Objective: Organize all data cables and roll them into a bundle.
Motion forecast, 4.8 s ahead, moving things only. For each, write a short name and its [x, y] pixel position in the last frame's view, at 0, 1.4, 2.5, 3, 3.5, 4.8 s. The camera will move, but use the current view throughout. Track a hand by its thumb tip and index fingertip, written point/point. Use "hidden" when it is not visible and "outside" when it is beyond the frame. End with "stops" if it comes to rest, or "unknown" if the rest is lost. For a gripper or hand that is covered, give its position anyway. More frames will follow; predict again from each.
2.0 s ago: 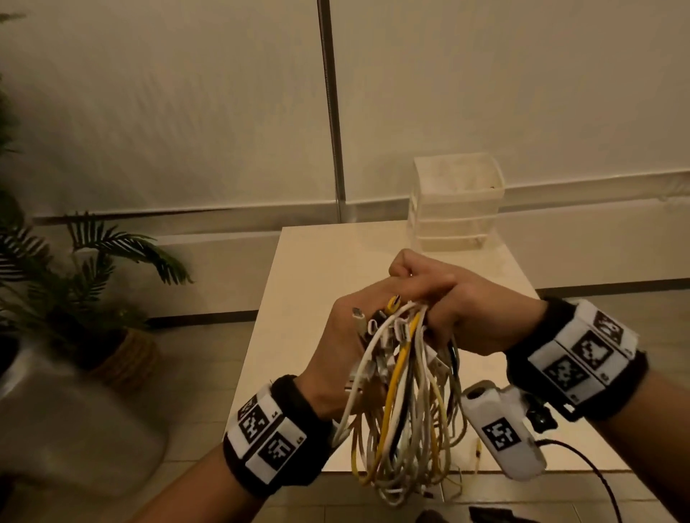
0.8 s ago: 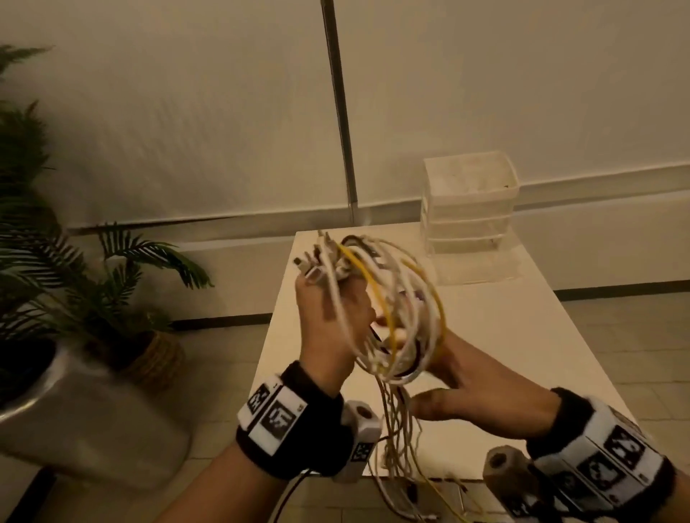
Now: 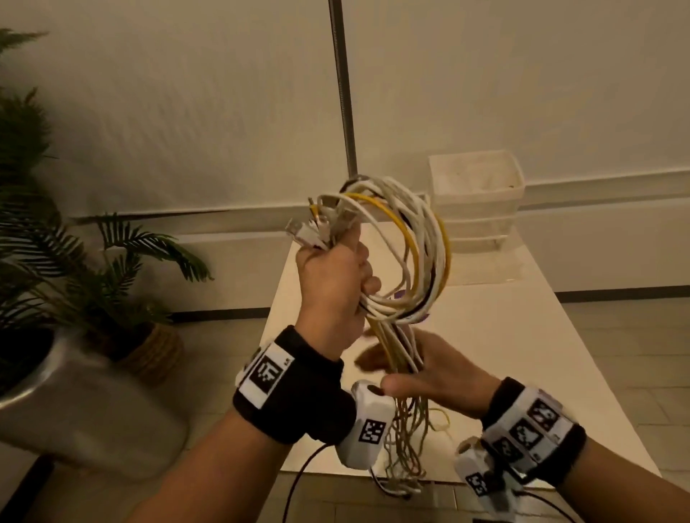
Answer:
bundle of white, yellow and black data cables: [388, 253] [324, 207] hidden hidden hidden [345, 324]
left hand: [356, 227]/[351, 245] [289, 164]/[298, 176] unknown
right hand: [373, 387]/[365, 336] [411, 357]/[391, 390] unknown

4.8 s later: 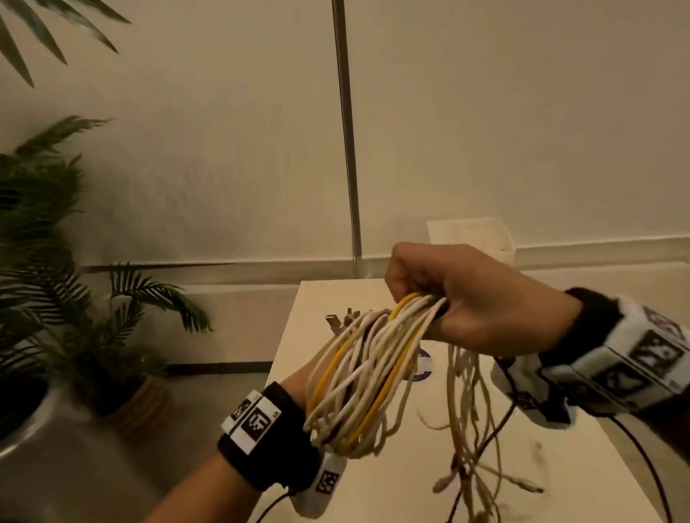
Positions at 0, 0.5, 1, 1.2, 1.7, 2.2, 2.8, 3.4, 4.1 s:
bundle of white, yellow and black data cables: [369, 375] [390, 373] [421, 341] [425, 341] [448, 353] [405, 300] [353, 273] [409, 310] [406, 317]
right hand: [391, 325]/[404, 305] [380, 326]/[397, 291] [390, 273]/[407, 222] [403, 291]/[408, 221] [442, 337]/[407, 238] [434, 296]/[404, 257] [374, 365]/[368, 358] [418, 314]/[414, 269] [433, 313]/[412, 295]

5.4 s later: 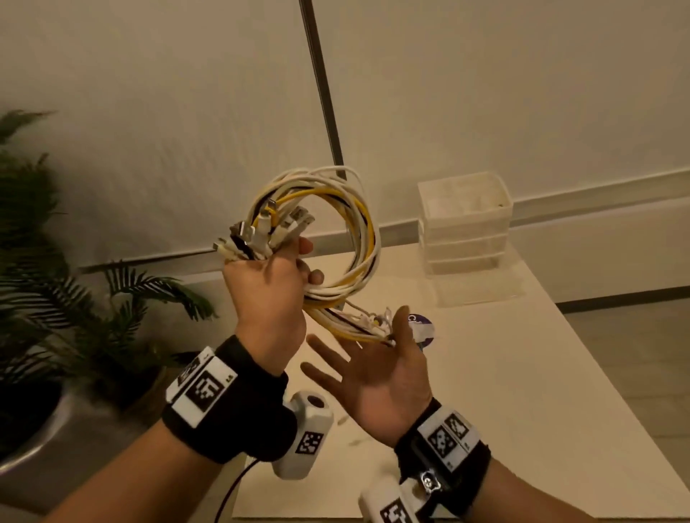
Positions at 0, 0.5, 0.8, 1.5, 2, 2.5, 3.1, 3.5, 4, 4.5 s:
bundle of white, yellow and black data cables: [315, 237] [359, 331] [384, 368] [384, 348] [392, 345] [398, 346] [394, 345] [360, 288] [323, 285] [338, 286]
left hand: [296, 235]/[300, 226] [337, 321]/[346, 316] [367, 335]/[363, 331] [345, 328]/[361, 315] [363, 325]/[354, 293] [398, 346]/[370, 244] [391, 313]/[398, 281] [349, 263]/[343, 249] [310, 273]/[307, 255] [346, 265]/[358, 273]
right hand: [390, 300]/[328, 312] [390, 284]/[381, 305] [371, 304]/[394, 319] [408, 312]/[386, 330] [373, 331]/[387, 337] [384, 323]/[402, 328] [366, 274]/[367, 311] [400, 293]/[378, 275] [419, 345]/[394, 313] [424, 277]/[390, 223]

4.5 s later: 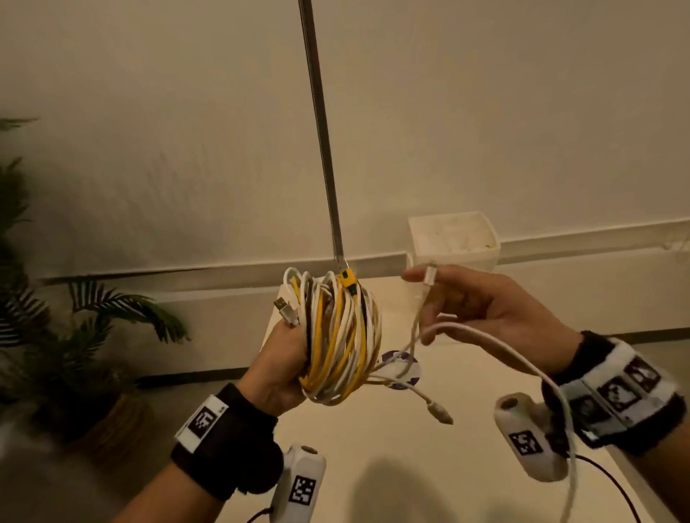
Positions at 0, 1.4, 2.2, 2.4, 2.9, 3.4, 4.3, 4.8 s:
bundle of white, yellow and black data cables: [334, 335] [376, 413] [364, 425] [368, 417] [358, 398] [353, 379] [384, 369] [362, 320]
left hand: [342, 311]/[355, 321] [368, 367]/[368, 349] [360, 378]/[355, 360] [366, 373]/[357, 345] [348, 349]/[341, 320] [369, 391]/[346, 373] [383, 339]/[378, 309] [351, 303]/[362, 295]
right hand: [427, 332]/[394, 273] [364, 346]/[371, 374] [382, 272]/[399, 308] [349, 282]/[366, 323] [325, 279]/[344, 316] [359, 335]/[346, 286] [399, 316]/[390, 290] [360, 422]/[365, 348]

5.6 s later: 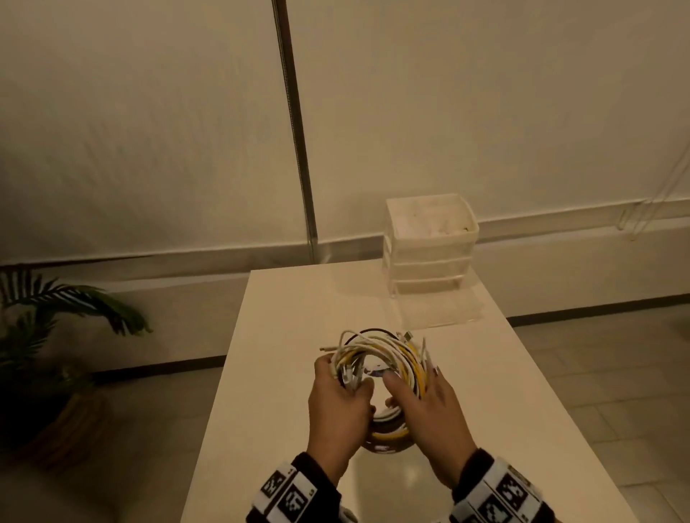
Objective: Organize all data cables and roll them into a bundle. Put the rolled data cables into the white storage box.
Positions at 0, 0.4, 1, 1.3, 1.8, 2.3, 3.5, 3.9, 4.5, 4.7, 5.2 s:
bundle of white, yellow and black data cables: [379, 383] [407, 382] [457, 279] [444, 281] [437, 285] [438, 276] [439, 282] [442, 274] stops
left hand: [369, 381]/[354, 359] [394, 389]/[387, 359] [440, 286]/[440, 287] [428, 284]/[425, 290] [423, 288]/[415, 288] [435, 306]/[419, 274] [444, 309]/[426, 281] [435, 298]/[416, 275] [405, 295]/[402, 267] [400, 290]/[397, 273] [391, 307]/[387, 278]
right hand: [382, 372]/[393, 368] [433, 364]/[430, 378] [467, 278]/[458, 288] [449, 285]/[447, 295] [443, 290]/[447, 301] [444, 285]/[451, 270] [434, 293]/[440, 288] [458, 287]/[456, 283] [467, 296]/[458, 267] [464, 294]/[459, 272] [472, 301]/[464, 270]

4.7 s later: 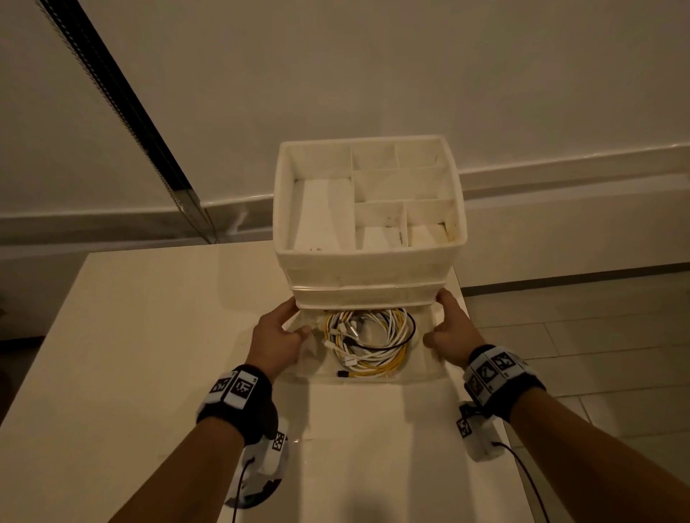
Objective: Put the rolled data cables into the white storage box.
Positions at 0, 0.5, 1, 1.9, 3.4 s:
bundle of white, yellow and black data cables: [369, 342] [369, 342] [369, 342] [366, 317] hidden
clear plastic storage box drawer: [370, 349] [366, 340] [371, 330] [368, 325] [366, 314]
left hand: [309, 328]/[308, 292] [286, 362]/[292, 298] [331, 355]/[310, 291] [329, 348]/[312, 291] [311, 316]/[306, 306]
right hand: [424, 341]/[422, 291] [432, 367]/[432, 288] [426, 345]/[428, 289] [356, 365]/[338, 321] [417, 309]/[425, 291]

